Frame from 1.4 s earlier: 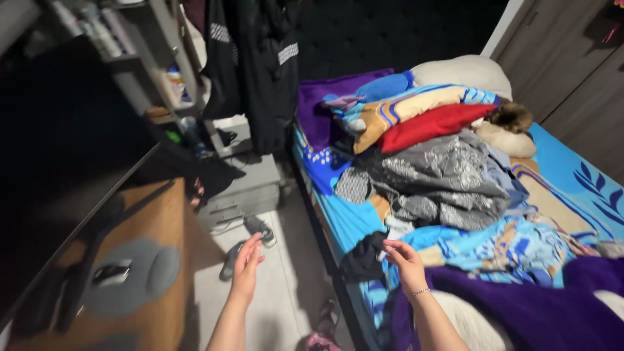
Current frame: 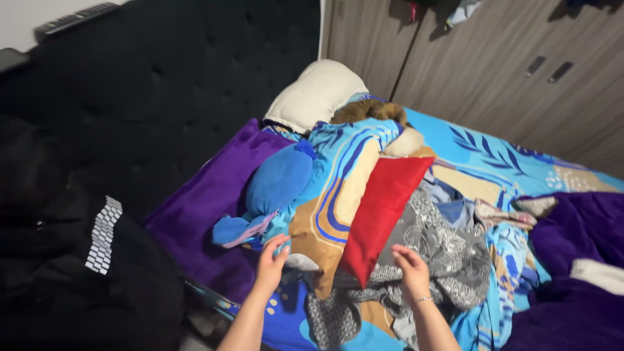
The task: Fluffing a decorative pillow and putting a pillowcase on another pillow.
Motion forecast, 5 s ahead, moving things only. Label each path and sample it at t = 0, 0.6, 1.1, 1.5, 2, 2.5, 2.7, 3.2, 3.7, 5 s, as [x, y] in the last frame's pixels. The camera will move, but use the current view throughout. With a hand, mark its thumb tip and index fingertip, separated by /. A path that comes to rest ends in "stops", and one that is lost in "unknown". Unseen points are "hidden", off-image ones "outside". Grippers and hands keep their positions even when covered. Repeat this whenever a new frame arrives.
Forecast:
red square pillow: [381, 210] [388, 198] [388, 195] [473, 243] outside outside outside outside outside outside
blue Stitch plush pillow: [277, 182] [278, 179] [286, 171] [359, 154] [573, 315] outside outside outside outside outside
left hand: [288, 248]/[288, 237] [291, 213]/[270, 182] [281, 193]/[278, 182] [339, 199]/[334, 188] outside outside outside outside outside outside
right hand: [395, 253]/[394, 246] [362, 208]/[394, 216] [371, 210]/[386, 207] [451, 271]/[477, 264] outside outside outside unknown

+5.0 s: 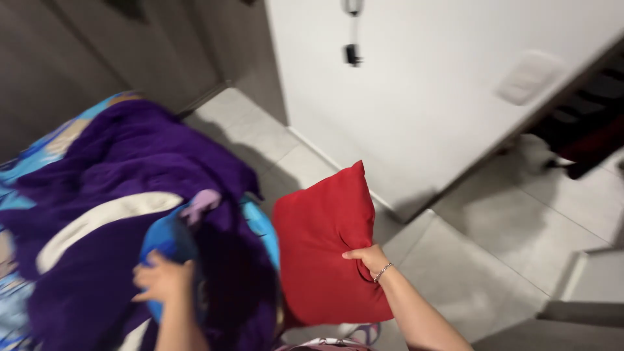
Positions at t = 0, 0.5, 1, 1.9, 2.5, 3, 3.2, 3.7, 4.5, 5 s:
red square pillow: [327, 249] [427, 242] outside [559, 279] [568, 291] [459, 214] [469, 238] [450, 256] [468, 225] [452, 228]
blue Stitch plush pillow: [171, 253] [332, 204] [266, 154] [316, 162] [291, 164] [415, 221] [421, 180] [396, 199] [348, 228] [347, 229]
left hand: [190, 262]/[150, 252] [318, 198]/[295, 183] [290, 157]/[282, 158] [330, 176]/[328, 166] [308, 168]/[302, 163] [424, 217]/[418, 194] [405, 169]/[399, 156] [393, 230]/[396, 228] [370, 200]/[362, 185] [386, 200]/[385, 208]
right hand: [345, 254]/[345, 243] [448, 247]/[452, 236] [551, 298]/[569, 300] [479, 266]/[500, 262] [550, 300]/[575, 306] [443, 257]/[455, 251] [464, 262]/[466, 263] [468, 254]/[482, 242] [505, 279]/[509, 244] [504, 269]/[504, 239]

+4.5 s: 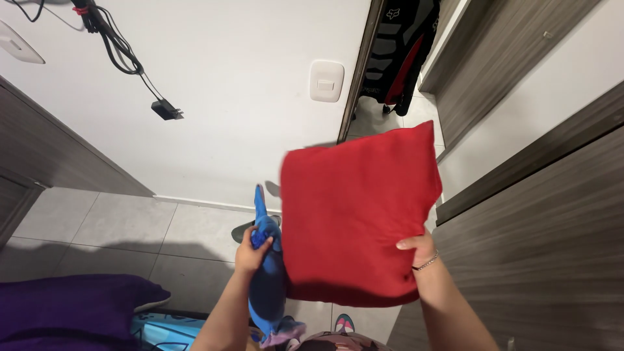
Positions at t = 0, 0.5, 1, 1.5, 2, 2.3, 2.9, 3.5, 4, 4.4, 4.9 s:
red square pillow: [356, 216] [347, 223] [329, 214] [337, 209] [312, 212] [311, 213] [305, 240] [321, 260] [315, 250] [316, 247] [299, 222]
blue Stitch plush pillow: [267, 278] [266, 282] [254, 275] [262, 276] [255, 275] [243, 279] [246, 277] [240, 283] [240, 279] [242, 278] [245, 273]
left hand: [272, 238]/[257, 227] [284, 230]/[288, 236] [264, 228]/[274, 227] [273, 228]/[283, 228] [265, 228]/[275, 228] [250, 229]/[261, 228] [273, 240]/[276, 247] [281, 248]/[285, 254] [277, 243]/[280, 249] [274, 240]/[279, 244] [262, 233]/[271, 236]
right hand: [401, 245]/[390, 214] [397, 236]/[385, 209] [386, 219]/[407, 202] [300, 242]/[304, 234] [362, 199]/[360, 194] [390, 223]/[401, 219] [317, 225]/[315, 205] [369, 202]/[376, 204] [374, 189]/[385, 185] [369, 177]/[380, 178] [325, 223]/[337, 199]

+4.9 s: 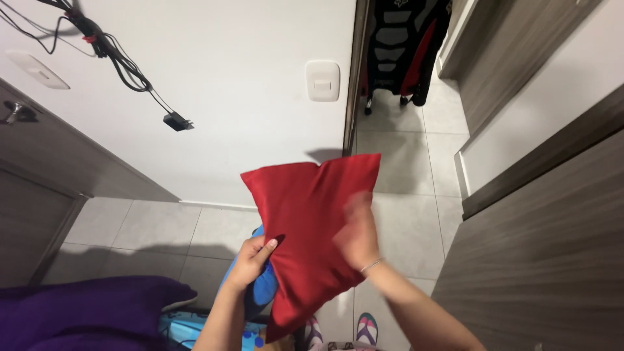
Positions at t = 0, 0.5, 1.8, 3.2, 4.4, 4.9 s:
red square pillow: [312, 229] [329, 244] [340, 245] [355, 256] [310, 231] [315, 240]
blue Stitch plush pillow: [260, 283] [253, 297] [250, 280] [252, 298] [273, 291] [261, 293]
left hand: [275, 242]/[284, 245] [264, 250]/[275, 251] [222, 248]/[225, 264] [322, 258]/[312, 265] [299, 257]/[291, 258] [304, 264]/[294, 261]
right hand: [339, 229]/[350, 204] [412, 205]/[416, 200] [422, 198]/[409, 194] [374, 200]/[384, 186] [347, 220]/[346, 210] [335, 218]/[335, 218]

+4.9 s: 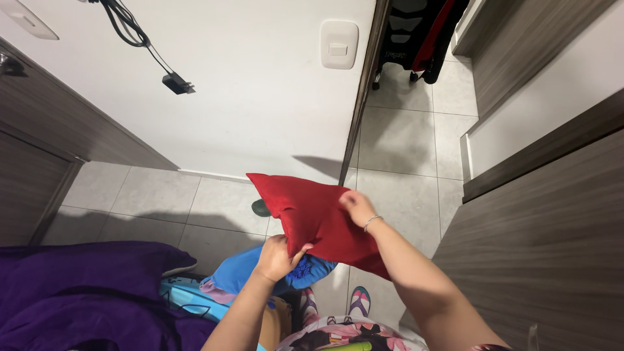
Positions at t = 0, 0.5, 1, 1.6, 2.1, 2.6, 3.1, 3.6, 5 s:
red square pillow: [322, 220] [322, 223] [340, 243] [333, 235] [339, 236] [335, 236] [334, 226] [330, 210] [337, 216]
blue Stitch plush pillow: [265, 273] [264, 268] [264, 271] [267, 267] [269, 270] [270, 264] [293, 270] [303, 258] [234, 258]
left hand: [311, 245]/[300, 241] [321, 250]/[314, 243] [324, 251]/[305, 252] [324, 249]/[305, 250] [319, 245]/[303, 247] [324, 252]/[305, 251] [314, 234]/[302, 241] [319, 235]/[300, 233] [231, 253]/[210, 268]
right hand: [342, 199]/[343, 198] [330, 201]/[327, 192] [322, 201]/[325, 202] [358, 222]/[357, 211] [393, 210]/[393, 223] [341, 218]/[339, 215] [359, 238]/[367, 213] [362, 218]/[363, 202] [347, 196]/[350, 193]

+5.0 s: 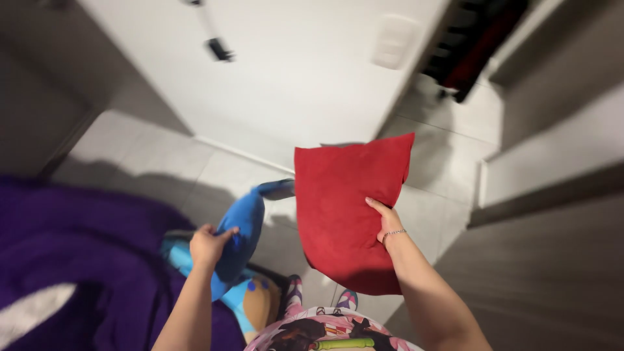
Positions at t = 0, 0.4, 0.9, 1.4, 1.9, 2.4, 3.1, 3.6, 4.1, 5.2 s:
red square pillow: [351, 214] [248, 237] [244, 255] [248, 260] [316, 224] [377, 211] [505, 226] [491, 214] [395, 193] [378, 204]
blue Stitch plush pillow: [240, 234] [166, 302] [154, 331] [154, 336] [227, 259] [277, 221] [230, 209] [233, 197] [324, 202] [257, 238]
left hand: [237, 229]/[215, 239] [131, 292]/[121, 324] [162, 320]/[110, 342] [151, 336]/outside [229, 256]/[206, 256] [278, 226]/[261, 218] [258, 210]/[243, 210] [247, 206]/[229, 202] [324, 202]/[316, 191] [251, 229]/[226, 230]
right hand: [367, 197]/[368, 195] [262, 202]/[261, 206] [245, 226]/[261, 215] [257, 236]/[266, 226] [346, 222]/[339, 212] [411, 231]/[401, 210] [451, 226]/[456, 229] [489, 219]/[502, 212] [405, 203]/[407, 188] [380, 217]/[377, 191]

